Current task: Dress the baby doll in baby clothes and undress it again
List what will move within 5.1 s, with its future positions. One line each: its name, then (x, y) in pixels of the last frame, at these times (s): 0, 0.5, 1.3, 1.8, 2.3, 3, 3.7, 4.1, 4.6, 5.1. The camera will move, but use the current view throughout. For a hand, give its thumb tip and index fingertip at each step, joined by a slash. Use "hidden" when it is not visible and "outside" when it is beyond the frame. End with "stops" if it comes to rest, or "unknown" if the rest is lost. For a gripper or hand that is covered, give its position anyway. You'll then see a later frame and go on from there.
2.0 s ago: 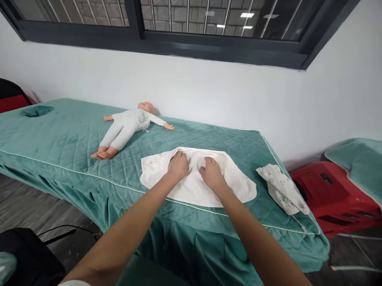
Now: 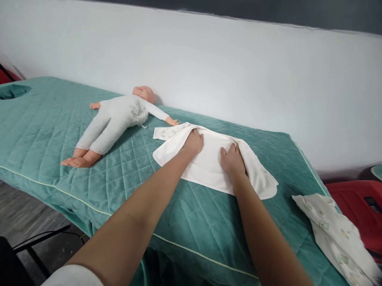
white patterned baby shirt: (213, 157) (210, 158) (217, 159) (218, 159) (218, 159) (222, 159) (230, 162) (232, 162) (225, 158) (223, 160)
left hand: (201, 133)/(194, 129) (202, 147)/(196, 139) (151, 132)/(157, 130) (154, 131)/(155, 126) (149, 131)/(154, 124) (185, 157)/(188, 157) (195, 170)/(198, 167) (195, 172)/(197, 172) (156, 156)/(152, 148) (176, 159)/(177, 154)
right hand: (223, 147)/(232, 143) (215, 161)/(225, 153) (187, 130)/(192, 129) (193, 132)/(192, 140) (194, 140)/(186, 135) (198, 138)/(194, 138) (204, 141)/(206, 136) (208, 143)/(209, 139) (189, 137)/(189, 128) (196, 138)/(194, 133)

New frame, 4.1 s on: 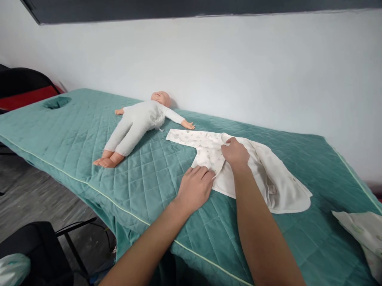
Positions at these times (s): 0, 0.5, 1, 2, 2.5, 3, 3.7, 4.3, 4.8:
white patterned baby shirt: (253, 168) (245, 164) (243, 165) (243, 165) (223, 165) (231, 167) (233, 165) (231, 165) (236, 168)
left hand: (213, 178)/(214, 177) (173, 160)/(170, 151) (193, 164)/(194, 158) (192, 165)/(193, 167) (194, 165)/(194, 163) (194, 164)/(194, 165) (194, 165)/(194, 166) (195, 165)/(194, 166) (203, 168)/(201, 167)
right hand: (225, 147)/(226, 143) (206, 141)/(205, 132) (212, 142)/(210, 137) (205, 144)/(216, 130) (232, 153)/(235, 145) (284, 177)/(295, 182) (318, 161)/(318, 162) (310, 165)/(319, 161) (267, 175)/(263, 180)

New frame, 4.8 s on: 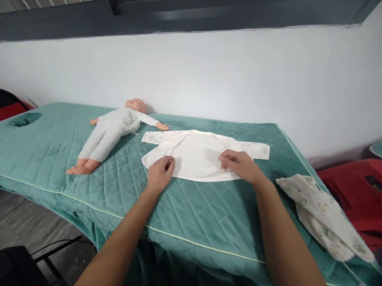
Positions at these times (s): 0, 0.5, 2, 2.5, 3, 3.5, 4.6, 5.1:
white patterned baby shirt: (200, 156) (198, 156) (196, 156) (197, 155) (198, 154) (197, 154) (195, 156) (191, 152)
left hand: (173, 160)/(173, 161) (175, 161)/(174, 163) (187, 153)/(188, 147) (184, 141)/(182, 129) (187, 141)/(185, 132) (186, 141)/(185, 136) (190, 143)/(193, 141) (184, 149)/(187, 144)
right hand: (222, 157)/(222, 162) (211, 165)/(213, 171) (207, 145)/(212, 140) (211, 143)/(220, 134) (211, 143)/(222, 132) (209, 144)/(222, 133) (198, 148)/(202, 141) (194, 153)/(202, 144)

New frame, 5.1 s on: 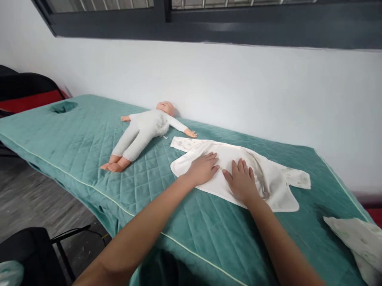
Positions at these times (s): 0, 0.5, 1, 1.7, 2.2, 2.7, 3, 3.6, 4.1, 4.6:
white patterned baby shirt: (227, 169) (200, 159) (200, 159) (200, 159) (204, 171) (207, 167) (209, 170) (210, 169) (210, 168) (266, 193)
baby doll: (148, 126) (149, 125) (174, 127) (241, 162) (240, 161) (249, 169) (255, 170) (255, 170) (247, 165) (236, 162)
left hand: (218, 164)/(218, 158) (131, 130)/(133, 131) (160, 121)/(167, 129) (226, 157)/(228, 162) (202, 150)/(202, 149) (196, 142)/(196, 144) (192, 141)/(193, 142) (197, 147)/(197, 147) (205, 151)/(200, 154) (225, 138)/(222, 141)
right hand: (225, 168)/(233, 159) (171, 113)/(181, 110) (186, 102)/(199, 103) (248, 129)/(258, 130) (205, 143)/(203, 139) (205, 141)/(210, 138) (207, 146)/(214, 146) (219, 143)/(222, 137) (274, 160)/(273, 159) (259, 159)/(260, 150)

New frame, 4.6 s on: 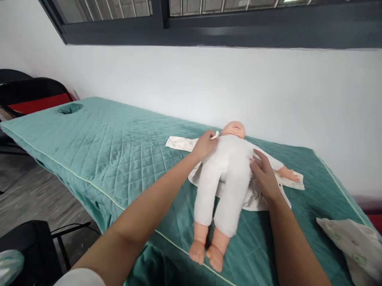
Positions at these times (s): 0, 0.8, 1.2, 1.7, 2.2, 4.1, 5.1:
white patterned baby shirt: (252, 191) (212, 147) (214, 157) (217, 147) (218, 146) (250, 162) (224, 162)
baby doll: (230, 161) (223, 166) (221, 165) (223, 164) (217, 163) (219, 163) (218, 167)
left hand: (217, 137)/(214, 140) (235, 158)/(235, 155) (217, 189)/(212, 181) (228, 159)/(229, 150) (262, 164)/(269, 162) (244, 155)/(241, 154) (221, 133)/(227, 130)
right hand: (249, 158)/(252, 149) (239, 161)/(242, 149) (239, 161)/(242, 150) (239, 160)/(241, 150) (239, 161)/(237, 151) (258, 175)/(252, 156) (255, 176)/(248, 163)

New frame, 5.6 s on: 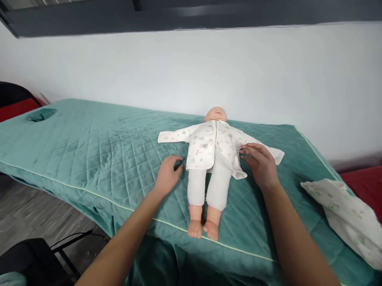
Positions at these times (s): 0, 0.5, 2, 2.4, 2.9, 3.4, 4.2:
left hand: (181, 165)/(184, 161) (189, 168)/(192, 166) (180, 160)/(180, 171) (182, 157)/(180, 171) (187, 163)/(187, 162) (184, 158)/(185, 162) (200, 131)/(207, 133)
right hand: (249, 148)/(248, 146) (233, 177)/(238, 170) (236, 181)/(240, 170) (221, 166)/(216, 153) (212, 173)/(209, 161) (212, 171)/(209, 171) (235, 135)/(233, 133)

